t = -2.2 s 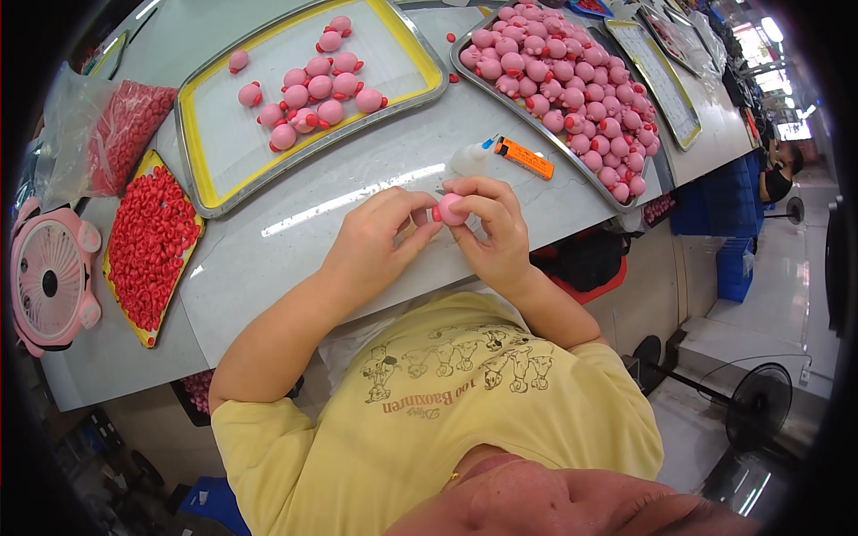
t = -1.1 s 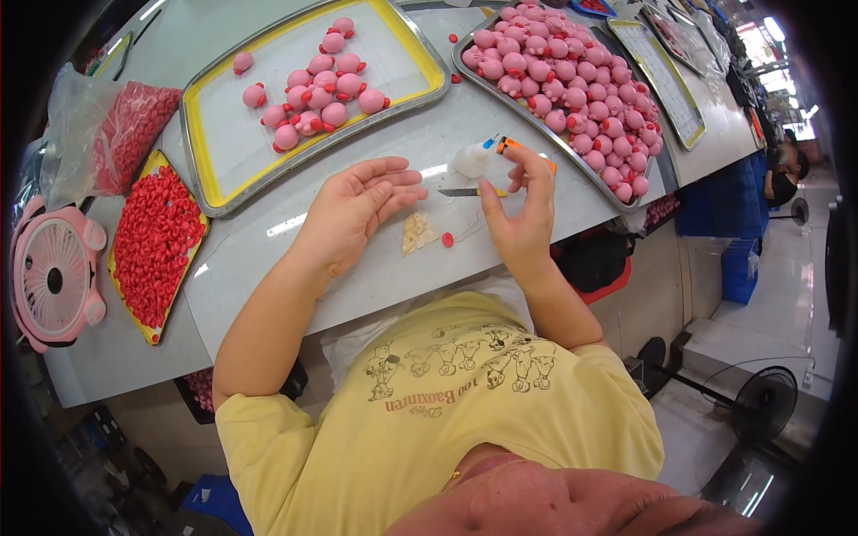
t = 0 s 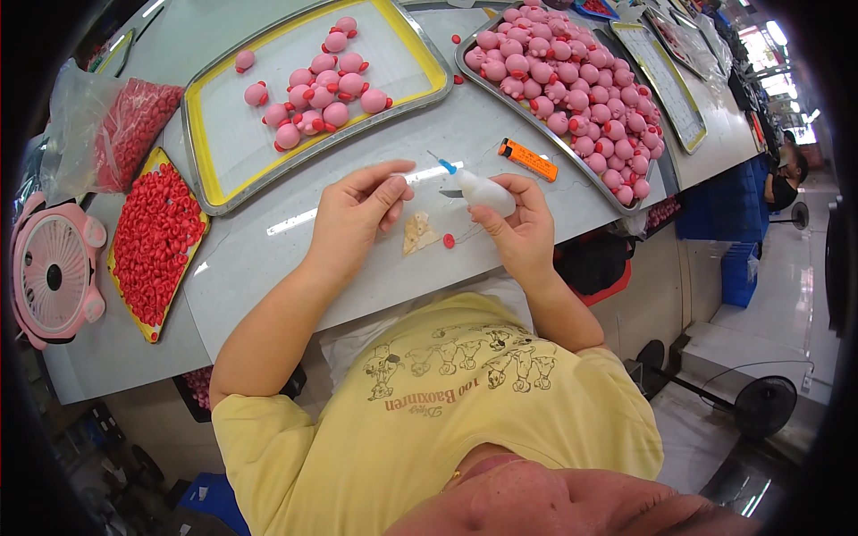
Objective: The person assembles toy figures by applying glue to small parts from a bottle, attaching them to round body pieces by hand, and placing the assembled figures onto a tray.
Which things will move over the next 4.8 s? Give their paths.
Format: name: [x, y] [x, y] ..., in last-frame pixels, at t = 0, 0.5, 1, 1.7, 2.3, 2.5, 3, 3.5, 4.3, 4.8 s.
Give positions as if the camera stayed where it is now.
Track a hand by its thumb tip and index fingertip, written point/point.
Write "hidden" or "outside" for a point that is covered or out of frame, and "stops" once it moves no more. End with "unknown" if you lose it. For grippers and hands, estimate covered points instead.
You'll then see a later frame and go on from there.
white glue bottle with blue nozzle: [483, 192] [504, 209] [487, 214] [490, 210] [498, 160] [483, 158] stops
pink round toy figure: hidden hidden hidden hidden hidden hidden [585, 123] [531, 197] [456, 223] [439, 214]
small red toy foot: hidden [408, 179] [410, 182] [411, 189] [417, 173] [419, 175] [423, 180] [434, 199] [434, 222] [473, 195]
left hand: [402, 180]/[411, 176] [413, 190]/[415, 165] [415, 196]/[417, 170] [411, 200]/[416, 174] [420, 186]/[425, 159] [424, 185]/[427, 161] [427, 191]/[431, 168] [434, 212]/[445, 183] [431, 231]/[444, 201] [467, 189]/[492, 182]
right hand: [483, 204]/[492, 178] [487, 213]/[509, 190] [467, 218]/[493, 195] [471, 209]/[491, 192] [495, 173]/[514, 150] [490, 163]/[501, 139] [589, 125]/[598, 103] [554, 195]/[541, 169] [459, 233]/[454, 200] [504, 210]/[505, 176]

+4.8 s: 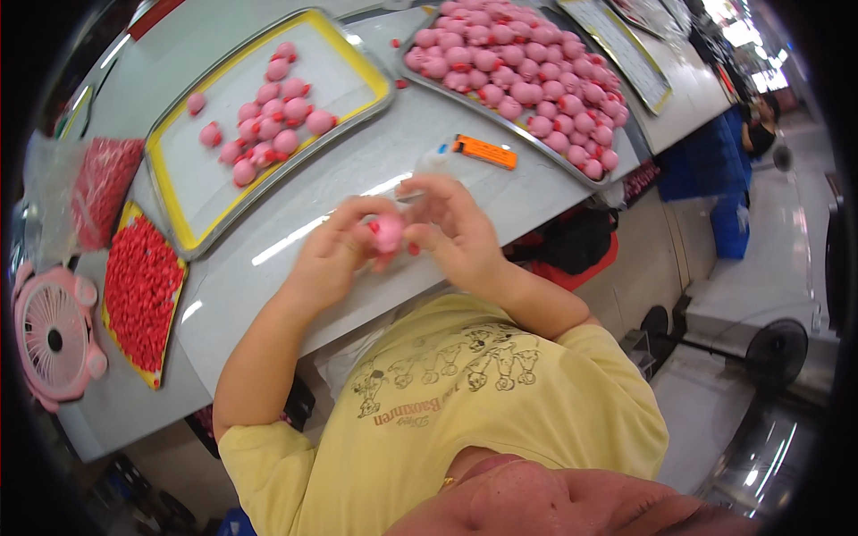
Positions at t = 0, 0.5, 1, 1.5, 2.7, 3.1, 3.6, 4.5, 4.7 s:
white glue bottle with blue nozzle: [433, 161] [433, 161] [433, 161] [433, 161] [416, 174] [417, 198] [429, 206] [438, 227] [434, 229]
pink round toy figure: [386, 233] [301, 183] [299, 184] [307, 187] [162, 205] stops
small red toy foot: [413, 249] [413, 249] [413, 249] [413, 249] hidden hidden [358, 212] stops
left hand: [366, 223]/[391, 209] [353, 160]/[370, 140] [348, 180]/[352, 151] [353, 191]/[354, 156] [360, 304]/[365, 288] [292, 298]/[289, 289] [291, 289]/[298, 266] [328, 235]/[322, 212] [328, 236]/[324, 213]
right hand: [409, 234]/[404, 199] [574, 446]/[517, 434] [533, 433]/[547, 480] [508, 443]/[548, 499] [377, 210]/[384, 182] [347, 262]/[350, 226] [362, 282]/[376, 237] [386, 248]/[406, 221] [382, 249]/[401, 223]

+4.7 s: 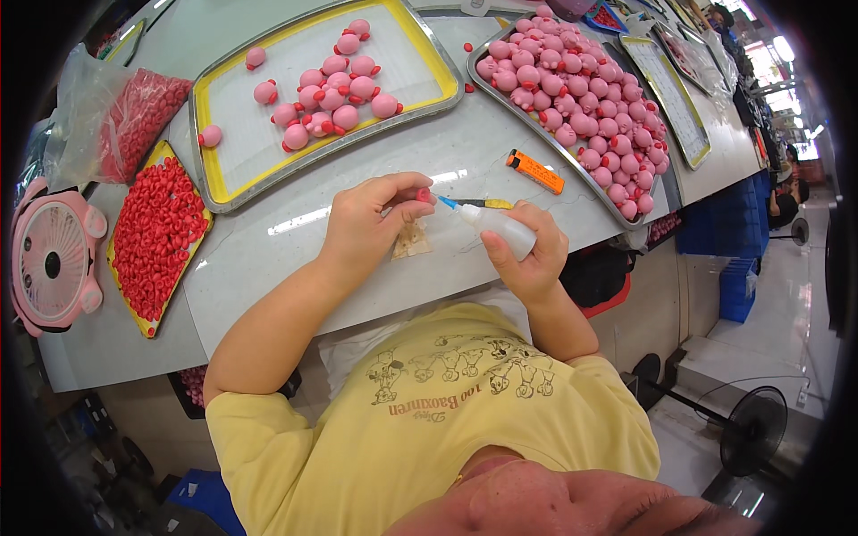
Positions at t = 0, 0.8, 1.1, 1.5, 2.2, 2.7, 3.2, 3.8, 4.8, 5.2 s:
white glue bottle with blue nozzle: [500, 230] [503, 225] [520, 184] [498, 178] stops
pink round toy figure: hidden hidden hidden hidden [559, 186] [465, 231] [451, 237] [456, 221] [430, 64] [387, 100]
small red toy foot: [424, 196] [424, 196] [435, 184] [447, 192] [436, 208] [451, 236] [437, 243] [456, 229] hidden hidden
left hand: [423, 207]/[425, 184] [427, 206]/[426, 185] [443, 198]/[438, 176] [454, 205]/[450, 182] [435, 222]/[437, 201] [449, 251]/[453, 221] [440, 252]/[439, 209] [455, 247]/[458, 221] [442, 159]/[445, 138] [266, 189]/[241, 126]
right hand: [479, 233]/[506, 214] [489, 227]/[512, 208] [523, 193]/[543, 175] [540, 170]/[555, 148] [569, 205]/[570, 171] [466, 259]/[478, 223] [449, 261]/[455, 229] [474, 245]/[483, 223] [506, 285]/[508, 263] [472, 353]/[468, 341]

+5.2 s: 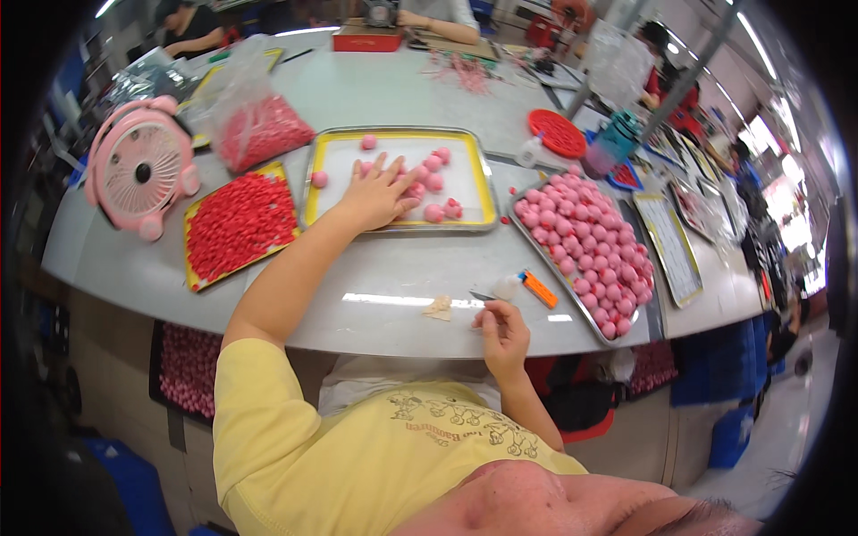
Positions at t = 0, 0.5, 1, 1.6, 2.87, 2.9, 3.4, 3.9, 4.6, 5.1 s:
white glue bottle with blue nozzle: [505, 287] [505, 287] [505, 287] [505, 287] [514, 281] [513, 280] [514, 283] [525, 297] [523, 326] [517, 327]
handful of small red toy parts: hidden hidden [303, 165] [298, 157] [493, 249] [492, 248] [479, 254] [490, 254] stops
left hand: [415, 204]/[414, 171] [296, 208]/[283, 184] [326, 178]/[311, 178] [296, 133]/[309, 136] [507, 257]/[507, 254] [507, 255]/[507, 252] [491, 238]/[498, 246] [504, 262]/[505, 254] [499, 266]/[501, 253] [497, 267]/[501, 256]
right hand: [487, 315]/[487, 307] [499, 328]/[498, 323] [538, 317]/[536, 308] [570, 318]/[569, 308] [524, 264]/[535, 251] [524, 262]/[534, 249] [519, 261]/[530, 251] [534, 265]/[539, 254] [533, 280]/[549, 270] [526, 279]/[543, 270]

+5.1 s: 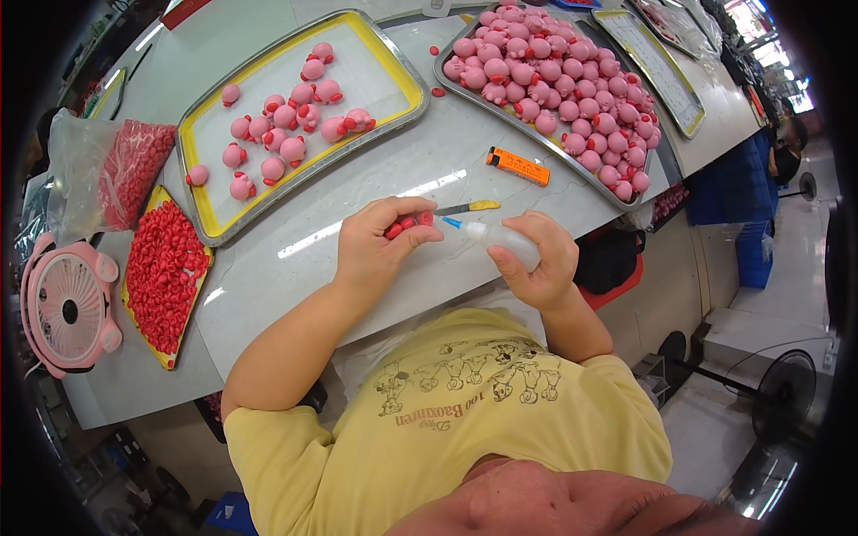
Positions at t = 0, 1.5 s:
white glue bottle with blue nozzle: [504, 243] [502, 171]
handful of small red toy parts: [406, 222] [438, 225]
left hand: [427, 232]/[426, 208] [466, 237]/[456, 211]
right hand: [483, 250]/[508, 224] [487, 185]/[499, 153]

